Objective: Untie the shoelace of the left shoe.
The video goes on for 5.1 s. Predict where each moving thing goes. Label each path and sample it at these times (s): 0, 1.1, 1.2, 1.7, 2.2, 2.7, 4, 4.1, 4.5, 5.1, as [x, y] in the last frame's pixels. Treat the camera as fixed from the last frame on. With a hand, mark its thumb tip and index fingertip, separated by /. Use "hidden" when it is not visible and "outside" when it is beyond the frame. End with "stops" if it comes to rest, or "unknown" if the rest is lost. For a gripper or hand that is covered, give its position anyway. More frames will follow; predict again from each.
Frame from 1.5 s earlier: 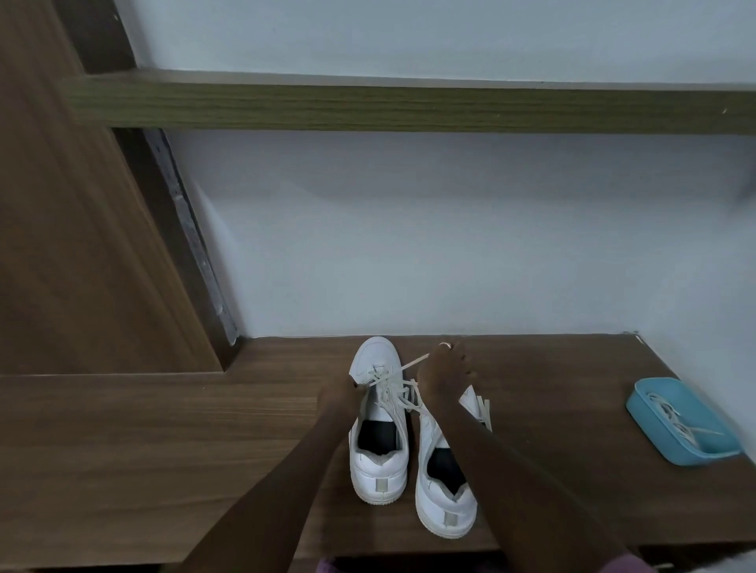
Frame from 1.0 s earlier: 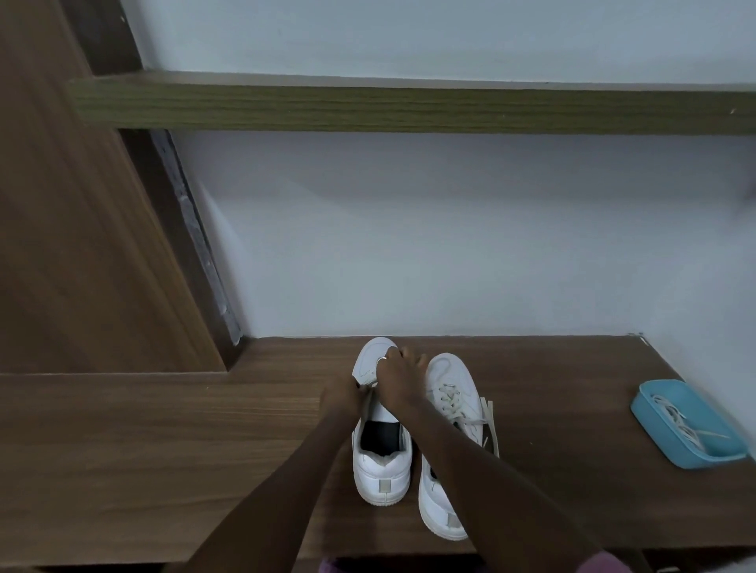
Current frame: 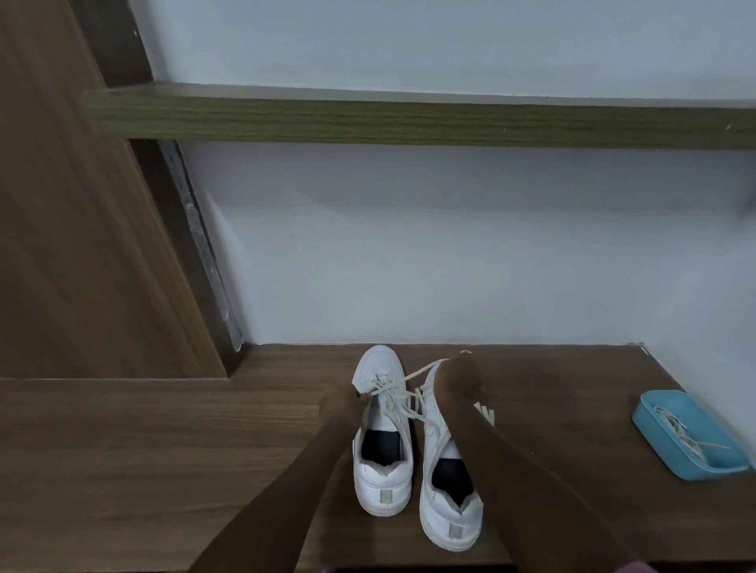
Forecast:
cream shoelace: [398, 389] [399, 393] [401, 393] [390, 394] [381, 385] [390, 388] [372, 389] [372, 390] [384, 385] [370, 388]
left hand: [360, 398]/[355, 414] [375, 386]/[366, 395] [376, 383]/[377, 381] [374, 383]/[375, 382] [355, 389]/[362, 400] [375, 378]/[378, 380] [320, 373]/[323, 374] [337, 368]/[341, 369] [374, 381]/[375, 380] [322, 377]/[323, 373]
right hand: [455, 365]/[456, 364] [446, 369]/[445, 371] [438, 371]/[435, 370] [396, 385]/[397, 387] [377, 393]/[398, 394] [400, 389]/[410, 396] [380, 394]/[405, 407] [377, 395]/[403, 407] [377, 395]/[403, 411] [382, 392]/[394, 410]

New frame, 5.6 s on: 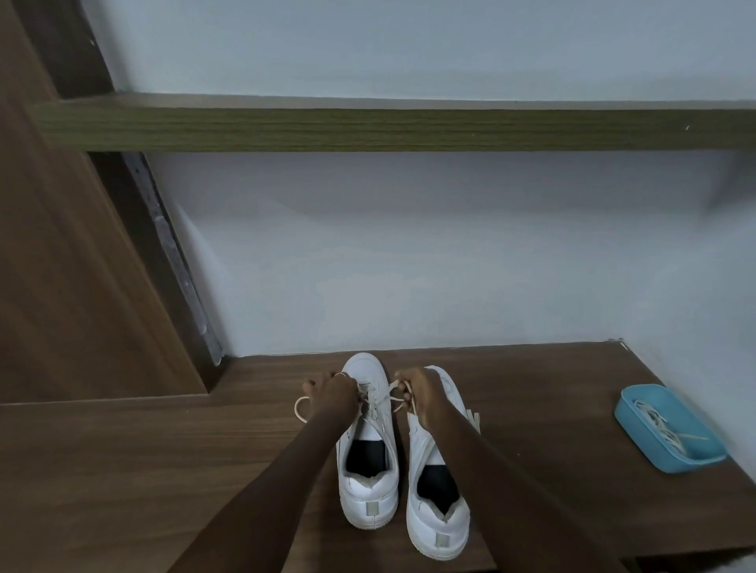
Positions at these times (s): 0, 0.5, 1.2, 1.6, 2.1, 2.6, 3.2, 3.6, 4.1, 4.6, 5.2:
cream shoelace: [373, 402] [361, 399] [363, 401] [364, 400] [350, 402] [357, 393] [376, 404] [377, 405] [359, 402] [366, 398] [358, 396]
left hand: [352, 386]/[351, 389] [302, 396]/[302, 395] [344, 388]/[349, 387] [338, 389]/[350, 394] [303, 376]/[307, 391] [335, 382]/[345, 379] [360, 413]/[354, 413] [357, 400]/[355, 400] [344, 394]/[339, 403] [353, 411]/[352, 420] [332, 404]/[341, 389]
right hand: [399, 382]/[400, 385] [397, 399]/[393, 402] [399, 404]/[385, 405] [399, 404]/[386, 402] [378, 400]/[375, 404] [380, 397]/[387, 398] [379, 399]/[384, 409] [392, 403]/[382, 405] [366, 396]/[373, 401] [379, 398]/[385, 402] [379, 402]/[386, 405]

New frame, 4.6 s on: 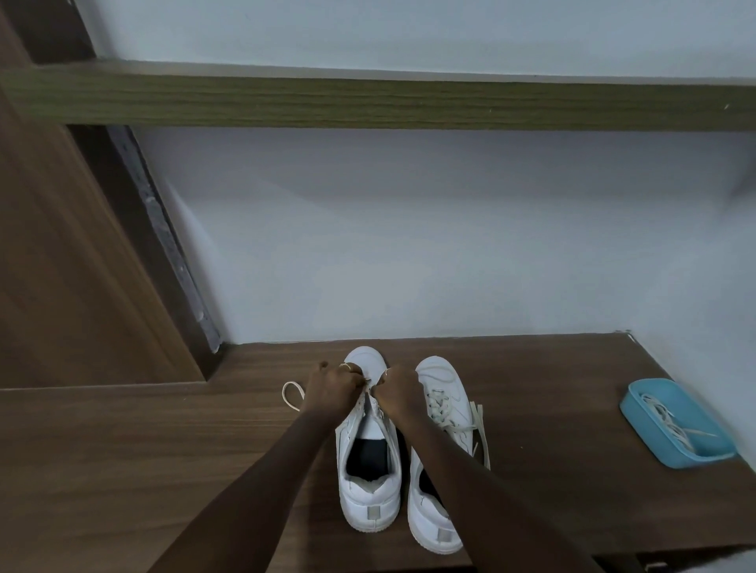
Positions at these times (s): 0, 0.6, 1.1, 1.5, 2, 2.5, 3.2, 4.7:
cream shoelace: [367, 389] [359, 387] [364, 391] [348, 395] [360, 391] [362, 390] [297, 395] [331, 400]
left hand: [354, 402]/[353, 411] [332, 395]/[342, 379] [349, 419]/[357, 403] [308, 376]/[311, 373] [342, 385]/[352, 375] [360, 409]/[362, 399] [363, 396]/[366, 397] [278, 387]/[274, 386]

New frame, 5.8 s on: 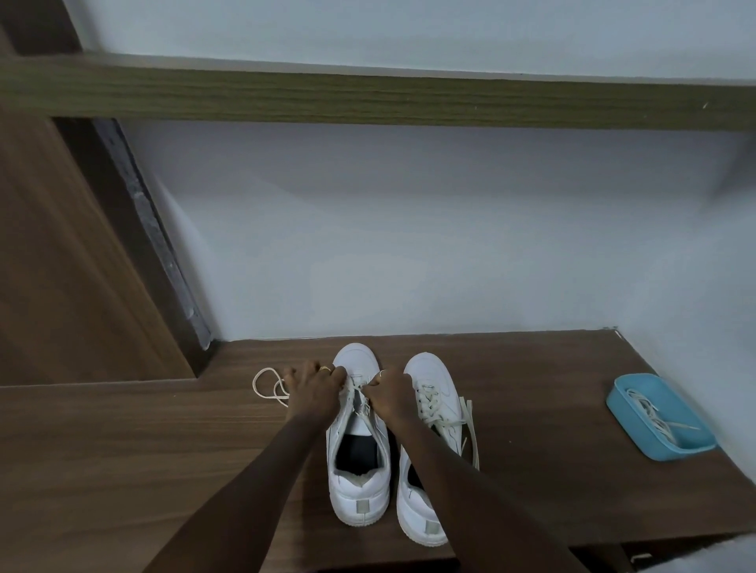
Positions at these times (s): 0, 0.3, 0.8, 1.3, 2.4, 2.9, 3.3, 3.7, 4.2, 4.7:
cream shoelace: [276, 386] [312, 397] [270, 385] [271, 390] [351, 384] [272, 394] [359, 381] [271, 395] [365, 382] [351, 384]
left hand: [324, 387]/[337, 377] [273, 375]/[274, 375] [337, 379]/[331, 381] [349, 390]/[330, 410] [341, 387]/[327, 405] stops
right hand: [367, 388]/[372, 397] [370, 389]/[376, 399] [372, 377]/[363, 377] [365, 378]/[357, 376] [386, 367]/[377, 370] [357, 380]/[359, 368] [418, 363]/[416, 363] [356, 380]/[356, 371] [419, 365]/[416, 360] [385, 366]/[381, 365]

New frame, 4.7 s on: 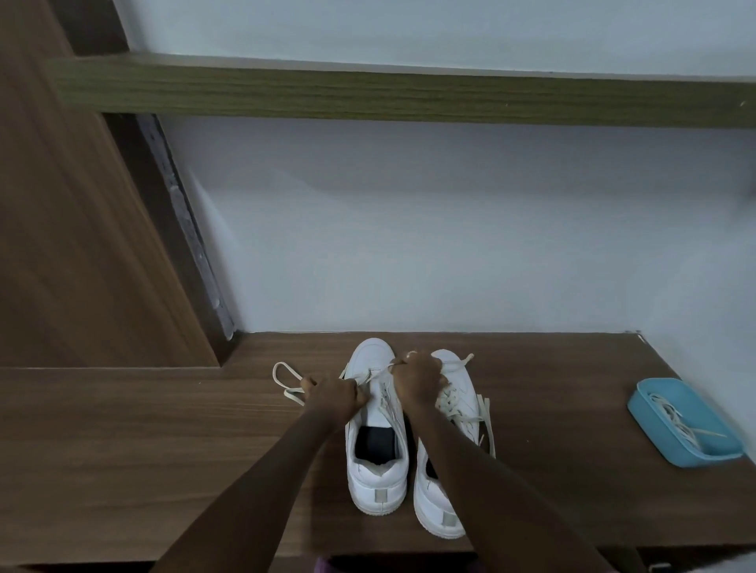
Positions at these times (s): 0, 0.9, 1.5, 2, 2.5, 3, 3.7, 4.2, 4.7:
cream shoelace: [370, 377] [295, 385] [300, 387] [297, 387] [296, 385] [296, 385] [318, 360] [271, 382] [281, 387]
left hand: [357, 380]/[343, 395] [373, 376]/[374, 369] [368, 366]/[371, 366] [355, 368]/[358, 364] [369, 363]/[370, 365] [360, 381]/[360, 374] [291, 358]/[277, 350] [321, 356]/[321, 351] [340, 373]/[349, 375]
right hand: [403, 361]/[399, 360] [407, 383]/[403, 379] [405, 368]/[405, 362] [410, 354]/[410, 358] [417, 358]/[414, 357] [398, 357]/[394, 357] [375, 374]/[387, 381] [384, 371]/[393, 384] [372, 379]/[387, 394]

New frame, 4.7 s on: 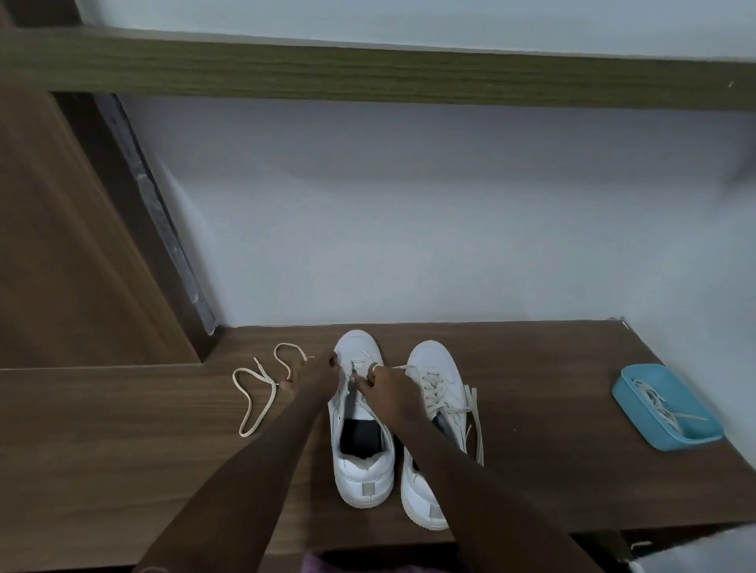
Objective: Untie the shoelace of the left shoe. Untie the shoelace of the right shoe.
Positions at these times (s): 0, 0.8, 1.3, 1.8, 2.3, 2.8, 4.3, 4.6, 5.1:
cream shoelace: [265, 383] [262, 386] [256, 377] [261, 381] [263, 386] [262, 378] [269, 409] [294, 410] [369, 370]
left hand: [326, 366]/[335, 369] [318, 369]/[333, 367] [301, 359]/[298, 347] [299, 368]/[302, 366] [329, 372]/[333, 358] [283, 365]/[288, 364] [267, 405]/[267, 373] [284, 396]/[284, 393] [376, 367]/[386, 369]
right hand: [358, 373]/[373, 387] [361, 375]/[368, 384] [365, 378]/[368, 384] [370, 378]/[370, 381] [372, 380]/[372, 385] [372, 382]/[371, 384] [287, 395]/[281, 400] [296, 392]/[296, 388] [369, 384]/[357, 347]

